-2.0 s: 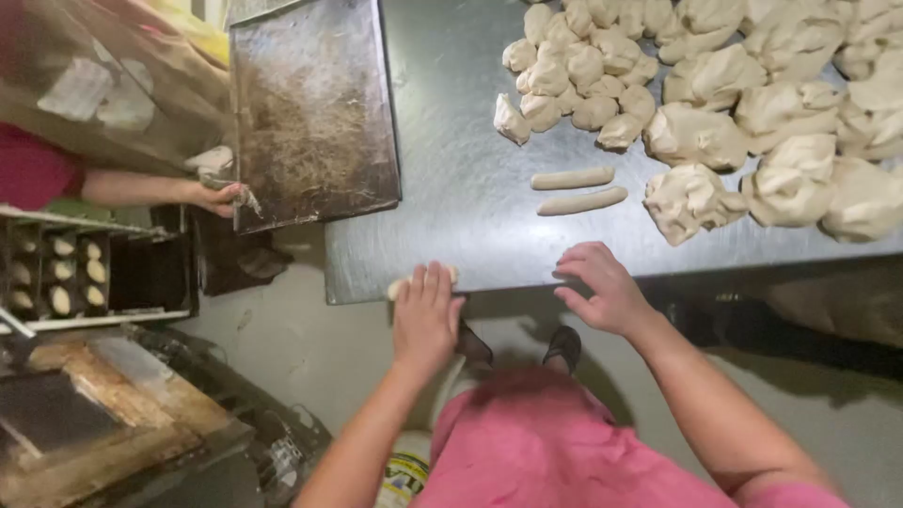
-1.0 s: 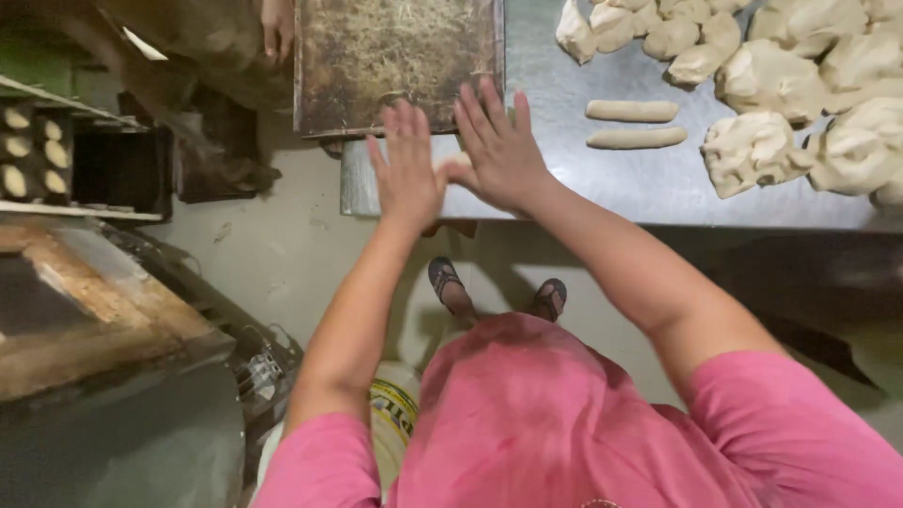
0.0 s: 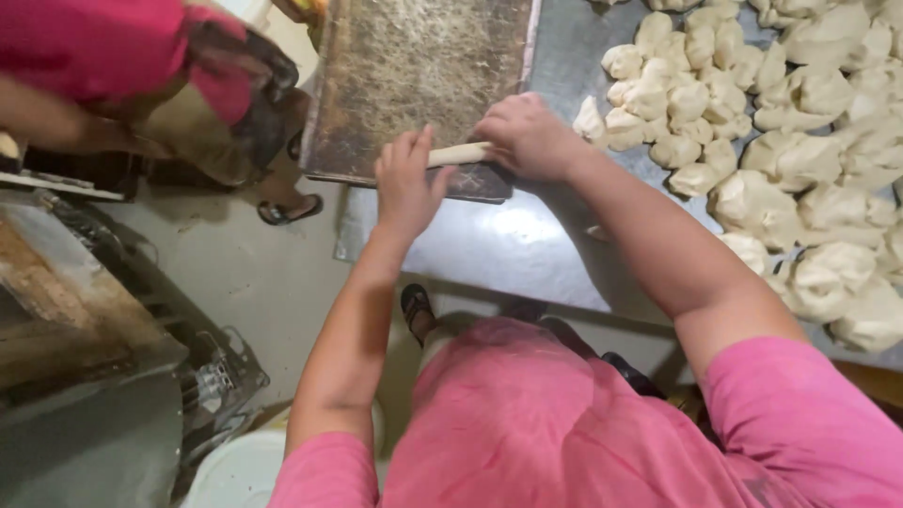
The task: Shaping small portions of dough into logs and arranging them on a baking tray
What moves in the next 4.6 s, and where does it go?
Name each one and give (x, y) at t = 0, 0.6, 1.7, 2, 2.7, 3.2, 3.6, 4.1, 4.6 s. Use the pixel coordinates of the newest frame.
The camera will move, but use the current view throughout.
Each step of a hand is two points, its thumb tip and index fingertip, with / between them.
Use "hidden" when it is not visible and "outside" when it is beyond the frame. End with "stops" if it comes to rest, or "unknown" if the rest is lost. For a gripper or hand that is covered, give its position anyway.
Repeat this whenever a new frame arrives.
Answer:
dough log: (626, 205) (618, 203) (472, 105) stops
dough log: (595, 231) (595, 231) (617, 227) (616, 191) (477, 64) (471, 59) stops
small dough portion: (588, 121) (588, 121) (588, 121) (588, 121) (593, 116) (606, 190) (681, 295) (649, 259) (605, 218)
left hand: (453, 169)/(430, 128) (605, 206)/(610, 183) (596, 224)/(597, 202) (591, 193)/(592, 190) (459, 89)/(451, 69) (596, 173)/(603, 179) (682, 265)/(682, 290) (661, 220)/(626, 252) (581, 261)/(598, 233)
right hand: (480, 154)/(475, 140) (642, 222)/(648, 200) (639, 257)/(638, 215) (635, 195)/(636, 178) (579, 135)/(599, 112) (612, 220)/(625, 196) (689, 282)/(689, 282) (682, 226)/(666, 257) (580, 264)/(605, 229)

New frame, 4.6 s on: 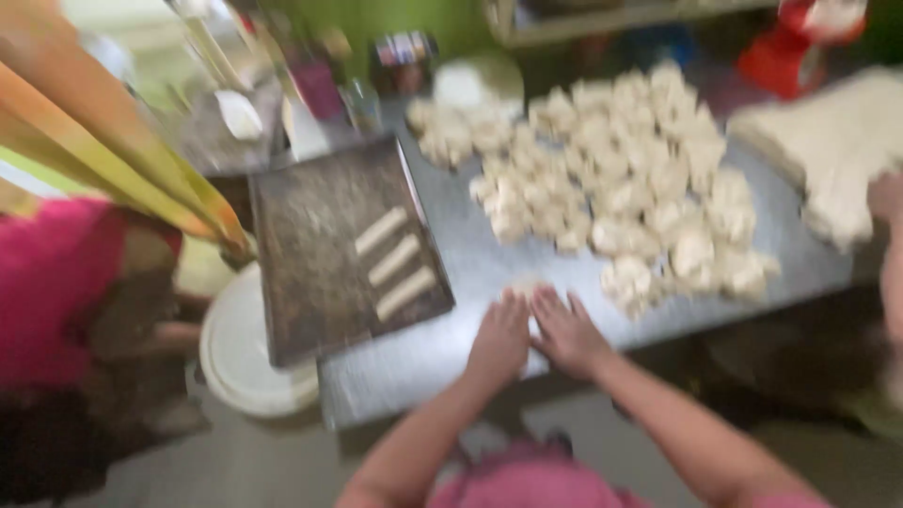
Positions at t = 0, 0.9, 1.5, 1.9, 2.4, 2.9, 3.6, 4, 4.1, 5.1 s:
small dough portion: (526, 294) (531, 291) (521, 301) (519, 290) (527, 311) (526, 312) (527, 311) (540, 317) (557, 334) (517, 284)
left hand: (528, 334)/(528, 307) (532, 331)/(530, 307) (518, 347)/(501, 318) (525, 309)/(509, 283) (525, 291)/(516, 291) (521, 304)/(514, 277) (527, 323)/(517, 305) (552, 289)/(522, 269) (581, 336)/(551, 309) (509, 238)/(483, 212)
right hand: (529, 337)/(532, 302) (539, 334)/(538, 307) (553, 339)/(551, 318) (525, 318)/(523, 281) (521, 300)/(518, 290) (522, 302)/(530, 282) (530, 326)/(533, 302) (585, 318)/(572, 288) (598, 320)/(592, 286) (607, 331)/(594, 300)

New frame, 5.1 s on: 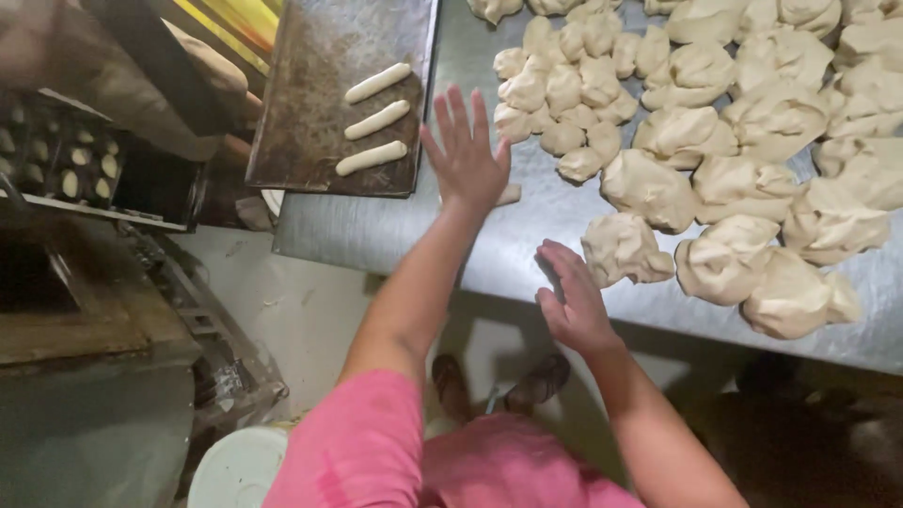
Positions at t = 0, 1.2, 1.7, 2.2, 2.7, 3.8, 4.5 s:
small dough portion: (491, 196) (482, 237) (491, 265) (449, 172) (391, 38) (386, 45) (386, 45)
small dough portion: (509, 62) (509, 62) (509, 62) (509, 62) hidden (495, 203) (497, 224)
left hand: (508, 139)/(477, 94) (487, 237)/(470, 195) (466, 282)/(444, 231) (441, 194)/(439, 176) (387, 76)/(373, 27) (482, 240)/(483, 198) (469, 292)/(471, 261)
right hand: (541, 288)/(545, 248) (474, 240)/(498, 201) (523, 290)/(536, 244) (473, 176)/(463, 154) (423, 42)/(417, 16) (477, 222)/(508, 192) (468, 284)/(473, 254)

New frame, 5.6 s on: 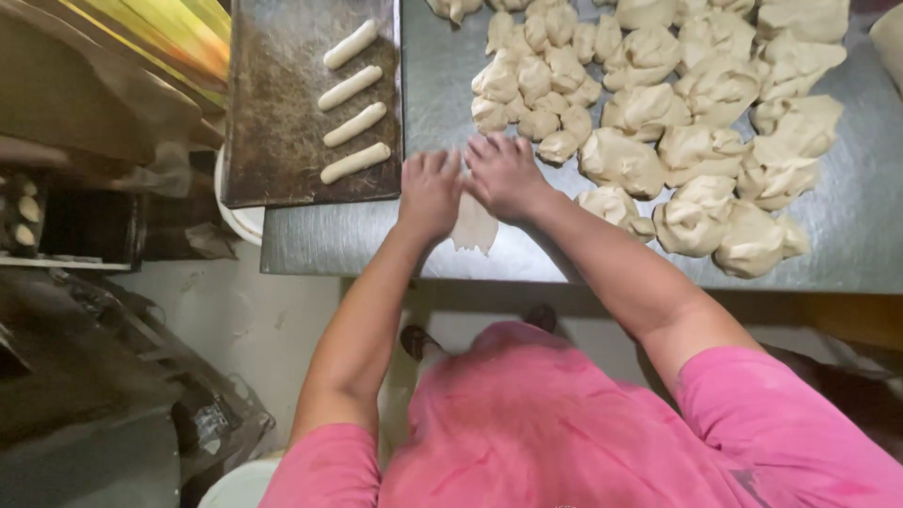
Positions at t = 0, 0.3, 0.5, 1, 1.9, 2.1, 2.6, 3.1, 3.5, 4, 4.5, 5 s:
small dough portion: (473, 216) (475, 220) (475, 230) (480, 227) (472, 198) (470, 192) (472, 193) (476, 239) (417, 143) outside (342, 10) (342, 10)
small dough portion: (495, 80) (495, 80) (495, 80) (495, 80) (495, 80) (495, 80) (495, 80) (495, 80) (495, 80) (489, 74) (483, 67) outside
left hand: (464, 179)/(461, 156) (473, 204)/(462, 183) (475, 220)/(464, 217) (471, 232)/(470, 206) (511, 218)/(486, 174) (497, 141)/(465, 97) (503, 159)/(456, 106) (454, 252)/(436, 219) (388, 153)/(386, 136) (320, 30)/(304, 10) (474, 90)/(480, 55) outside
right hand: (458, 178)/(466, 156) (460, 211)/(482, 189) (465, 227)/(487, 216) (468, 237)/(485, 212) (534, 261)/(537, 232) (540, 251)/(543, 223) (541, 261)/(546, 229) (498, 254)/(499, 223) (422, 135)/(414, 118) outside (568, 159)/(566, 146) (629, 333)/(629, 324)

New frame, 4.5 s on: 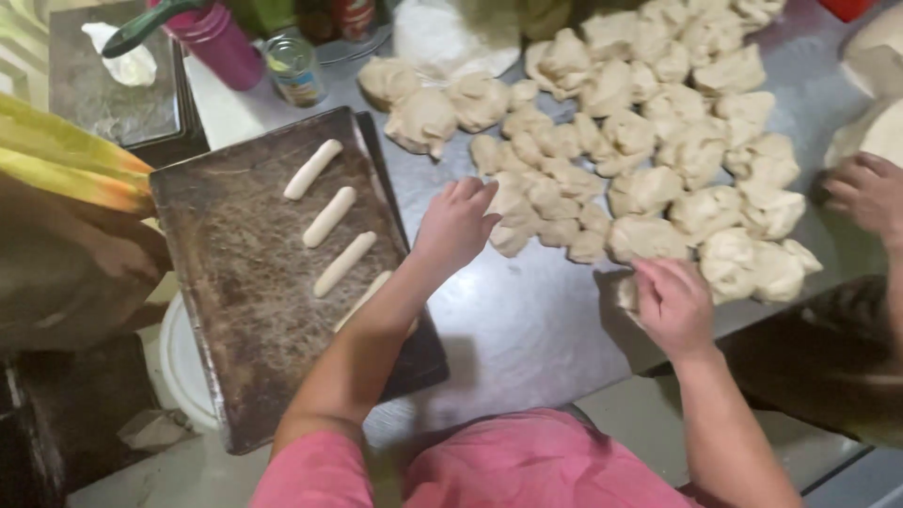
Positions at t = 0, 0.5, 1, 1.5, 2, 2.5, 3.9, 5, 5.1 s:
small dough portion: (497, 195) (556, 160) (542, 353) (531, 364) (535, 368) (543, 368) (545, 386) (606, 393) (575, 342)
left hand: (498, 221)/(495, 187) (552, 173)/(569, 169) (538, 371)/(498, 351) (534, 378)/(523, 343) (563, 424)/(549, 403) (560, 421)/(532, 397) (536, 371)/(522, 352) (592, 393)/(574, 362) (568, 318)/(524, 287)
right hand: (637, 271)/(632, 260) (763, 414)/(759, 405) (581, 380)/(584, 325) (532, 374)/(525, 333) (565, 417)/(558, 397) (575, 397)/(565, 382) (535, 385)/(548, 356) (632, 399)/(629, 375) (636, 400)/(633, 376)

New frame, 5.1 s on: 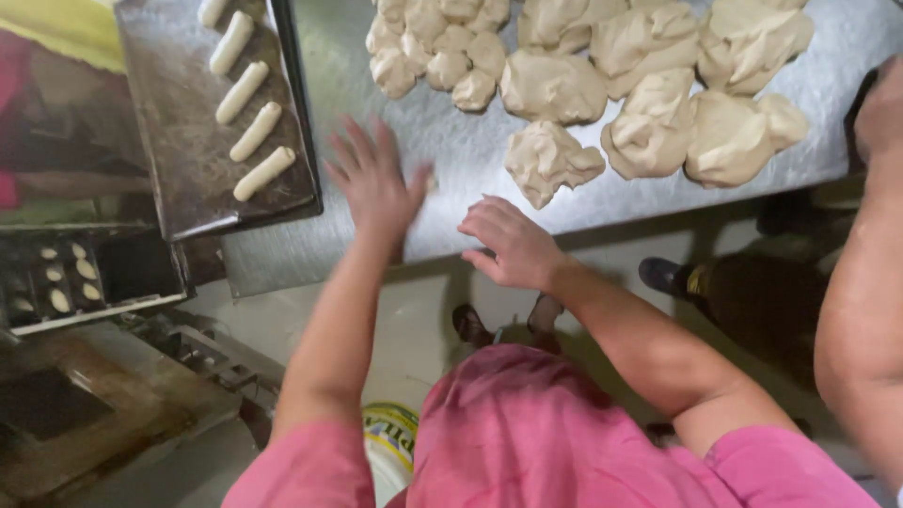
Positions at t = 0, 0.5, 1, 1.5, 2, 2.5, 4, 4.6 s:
small dough portion: (412, 185) (430, 201) (384, 168) (236, 184) (196, 194) stops
small dough portion: (394, 72) (394, 72) (394, 72) (394, 72) (394, 72) (399, 39) (399, 194) (401, 168)
left hand: (432, 166)/(380, 124) (447, 181)/(400, 147) (369, 163)/(339, 127) (240, 202)/(218, 187) (203, 215)/(182, 205) (417, 84)/(414, 56) (423, 273)/(406, 238) (407, 208)/(388, 167)
right hand: (459, 254)/(459, 228) (471, 251)/(471, 225) (433, 193)/(424, 175) (249, 181)/(230, 165) (235, 182)/(232, 173) (462, 244)/(459, 239) (424, 247)/(421, 224) (393, 216)/(409, 170)

